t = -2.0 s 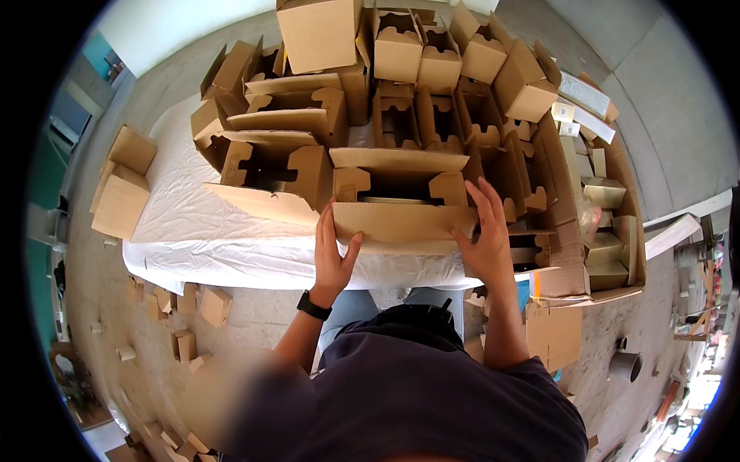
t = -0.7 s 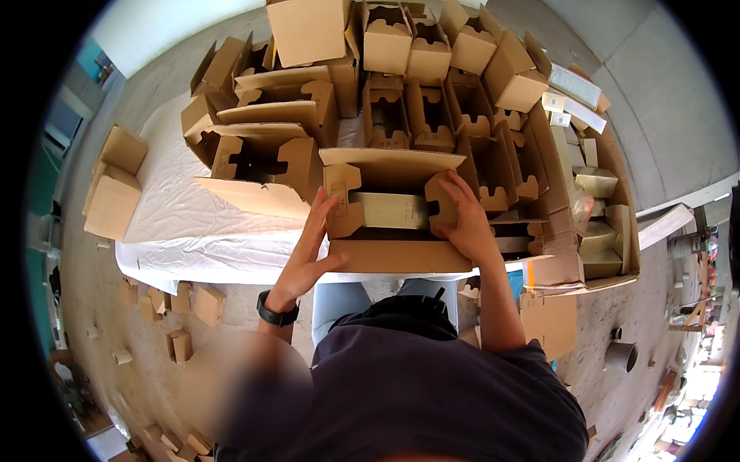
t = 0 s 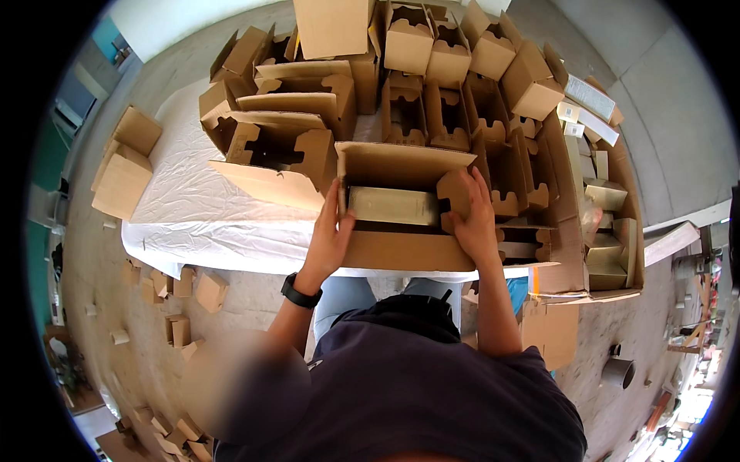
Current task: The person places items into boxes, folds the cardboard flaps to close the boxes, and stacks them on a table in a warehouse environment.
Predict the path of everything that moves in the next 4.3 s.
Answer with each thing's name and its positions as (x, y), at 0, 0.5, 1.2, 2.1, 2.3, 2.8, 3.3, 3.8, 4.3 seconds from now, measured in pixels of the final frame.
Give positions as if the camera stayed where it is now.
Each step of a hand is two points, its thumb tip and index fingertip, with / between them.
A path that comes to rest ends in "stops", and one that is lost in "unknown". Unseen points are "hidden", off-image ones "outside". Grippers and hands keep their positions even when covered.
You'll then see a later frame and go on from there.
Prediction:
brown cardboard box with notched flaps: (405, 208) (401, 214) (402, 209) (404, 204) (402, 201) (399, 199) (399, 199) (400, 200) (393, 196)
left hand: (353, 211)/(339, 179) (322, 222)/(330, 209) (359, 228)/(348, 189) (337, 208)/(349, 185) (322, 200)/(339, 174) (350, 205)/(334, 174) (343, 199)/(343, 183) (341, 228)/(344, 210) (362, 231)/(349, 204)
right hand: (454, 213)/(464, 172) (457, 214)/(469, 174) (450, 208)/(474, 162) (468, 241)/(461, 199) (462, 217)/(469, 186) (454, 210)/(453, 171) (448, 199)/(459, 178) (450, 194)/(456, 173) (445, 246)/(443, 236)

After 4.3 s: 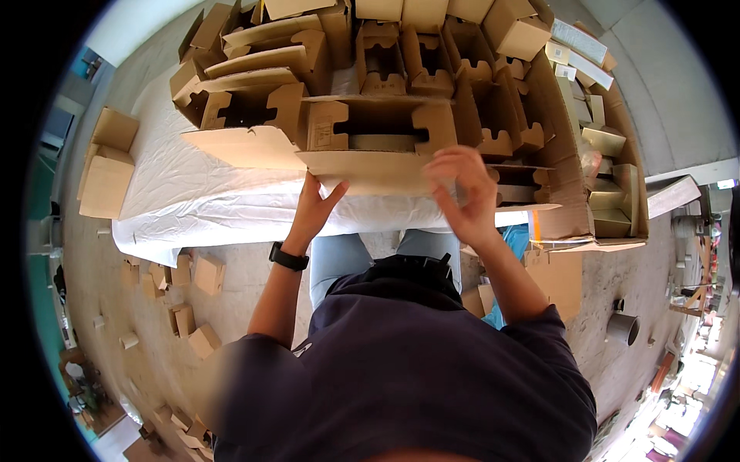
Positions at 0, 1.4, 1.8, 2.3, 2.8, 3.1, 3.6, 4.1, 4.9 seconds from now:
brown cardboard box with notched flaps: (376, 143) (381, 166) (381, 170) (382, 170) (384, 168) (379, 164) (361, 175) (363, 168) (397, 126)
left hand: (346, 183)/(330, 156) (366, 204)/(374, 192) (397, 214)/(388, 191) (374, 206)/(368, 184) (378, 224)/(375, 206) (375, 224)/(367, 203) (361, 229)/(348, 205) (382, 255)/(355, 212) (390, 253)/(351, 172)
right hand: (434, 186)/(430, 174) (421, 222)/(413, 147) (415, 210)/(415, 148) (428, 183)/(425, 157) (424, 182)/(417, 161) (422, 187)/(417, 159) (407, 189)/(397, 168) (422, 197)/(402, 177) (417, 229)/(433, 173)

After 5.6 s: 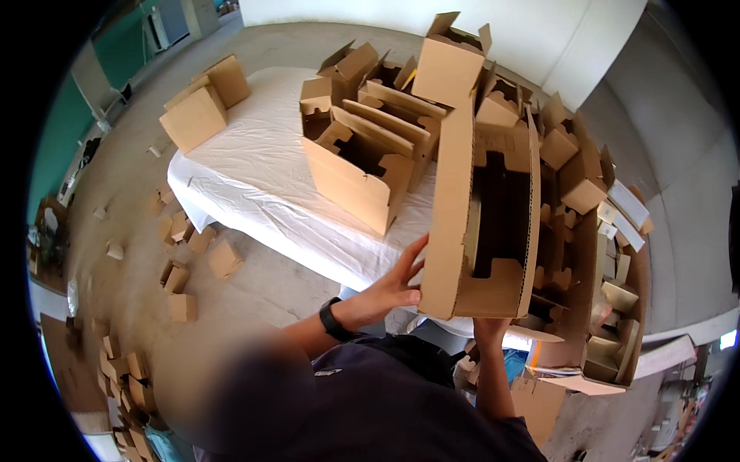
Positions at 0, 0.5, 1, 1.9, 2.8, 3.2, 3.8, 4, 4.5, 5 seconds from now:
brown cardboard box with notched flaps: (482, 219) (314, 55) (367, 18) (387, 50) (396, 49) (382, 48) (390, 53) stops
brown cardboard box with notched flaps: (193, 115) (193, 115) (193, 115) (193, 115) (193, 115) (193, 115) (193, 115) (197, 113) (211, 103) (356, 59)
left hand: (417, 295)/(428, 235) (254, 72)/(300, 70) (322, 15)/(349, 25) (377, 72)/(374, 67) (378, 79)/(374, 61) (365, 73)/(361, 54) (201, 117)/(194, 97) (191, 113)/(190, 97) (186, 86)/(187, 83) (298, 22)/(329, 12)
right hand: (467, 303)/(490, 284) (339, 118)/(384, 71) (356, 57)/(397, 37) (386, 85)/(407, 82) (392, 72)/(395, 45) (379, 59)/(379, 35) (407, 110)/(396, 84) (424, 125)/(414, 99) (438, 148)/(431, 124) (458, 226)/(502, 164)

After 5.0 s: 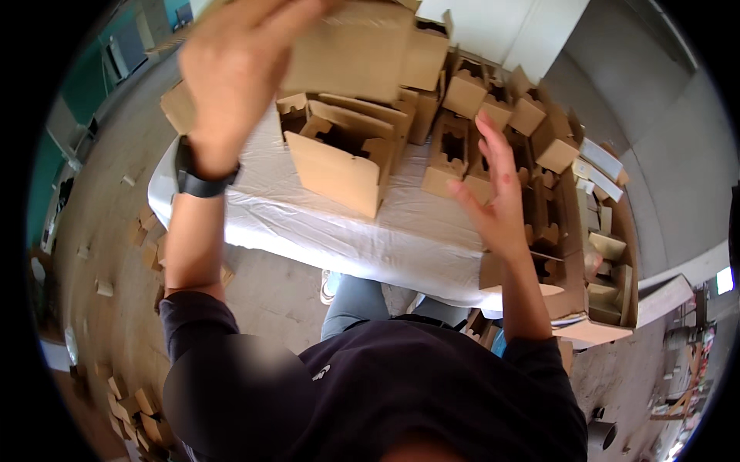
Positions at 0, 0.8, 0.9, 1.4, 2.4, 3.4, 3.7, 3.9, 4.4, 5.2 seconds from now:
brown cardboard box with notched flaps: (335, 46) (453, 216) (457, 214) (452, 216) (453, 221) (443, 230) (444, 229) (445, 228) (443, 229) (441, 232)
shiny gold rectangular box: hidden hidden hidden hidden hidden (582, 210) (582, 210) (582, 210) (576, 216) (548, 205)
left hand: (286, 15)/(315, 5) (452, 242)/(462, 218) (403, 175)/(409, 162) (407, 223)/(405, 199) (427, 234)/(414, 229) (397, 242)/(385, 204) (405, 249)/(395, 223) (403, 247)/(388, 233) (403, 247)/(386, 236) (408, 251)/(389, 237)
right hand: (446, 185)/(476, 123) (474, 283)/(490, 261) (490, 272)/(502, 252) (498, 248)/(497, 238) (497, 238)/(502, 235) (496, 252)/(510, 245) (491, 257)/(508, 246) (507, 249)/(521, 237) (569, 224)/(579, 216) (551, 259)/(553, 212)

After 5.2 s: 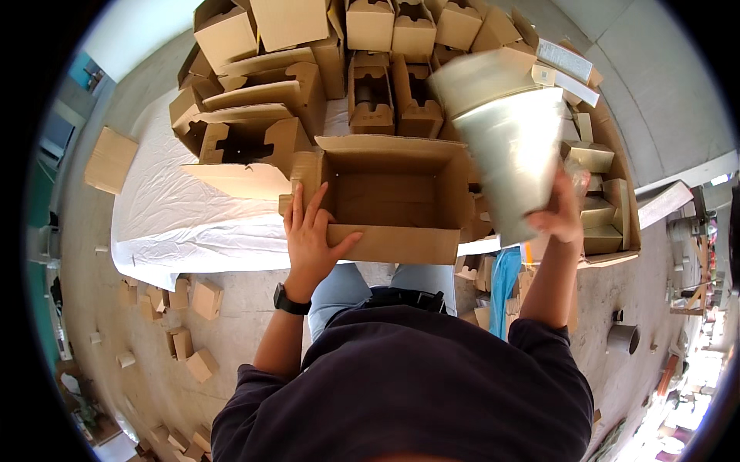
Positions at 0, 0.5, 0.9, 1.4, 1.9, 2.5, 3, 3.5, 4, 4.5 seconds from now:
brown cardboard box with notched flaps: (387, 199) (382, 200) (384, 200) (384, 204) (384, 201) (389, 192) (390, 191) (390, 198) (385, 192) (377, 171)
shiny gold rectangular box: (509, 144) (382, 194) (374, 180) (388, 210) (388, 210) (388, 210) (388, 210) (388, 210) (389, 209) (377, 191)
left hand: (356, 232)/(329, 225) (358, 233)/(313, 186) (356, 232)/(313, 185) (347, 229)/(314, 189) (320, 233)/(291, 215) (342, 255)/(317, 208) (344, 235)/(331, 206) (296, 223)/(308, 195) (330, 191)/(319, 162) (320, 168)/(318, 151)
right hand: (526, 217)/(519, 149) (407, 223)/(420, 194) (403, 206)/(382, 172) (450, 170)/(443, 147) (460, 242)/(449, 208) (446, 244)/(447, 211) (445, 242)/(448, 209) (476, 211)/(476, 183) (440, 208)/(457, 167) (434, 176)/(441, 148)

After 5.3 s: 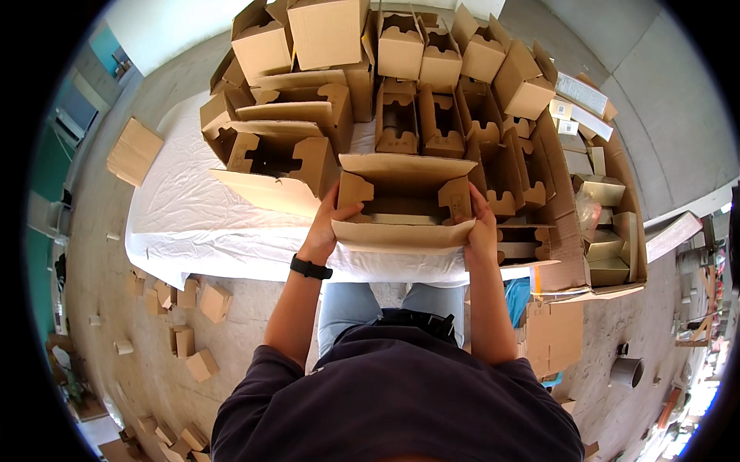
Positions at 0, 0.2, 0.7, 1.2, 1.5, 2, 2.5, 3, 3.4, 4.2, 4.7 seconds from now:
left hand: (359, 205)/(352, 178) (353, 206)/(350, 176) (352, 197)/(346, 177) (351, 199)/(346, 179) (348, 197)/(343, 175) (334, 194)/(340, 180) (334, 196)/(341, 184) (322, 211)/(344, 195) (342, 224)/(351, 197) unknown
right hand: (459, 218)/(465, 183) (459, 217)/(465, 184) (493, 221)/(483, 202) (446, 231)/(467, 206) (451, 221)/(474, 201) (452, 244)/(475, 212) (449, 226)/(475, 209) (483, 221)/(478, 210) (456, 224)/(470, 188) (492, 202)/(481, 186) (457, 227)/(471, 197)

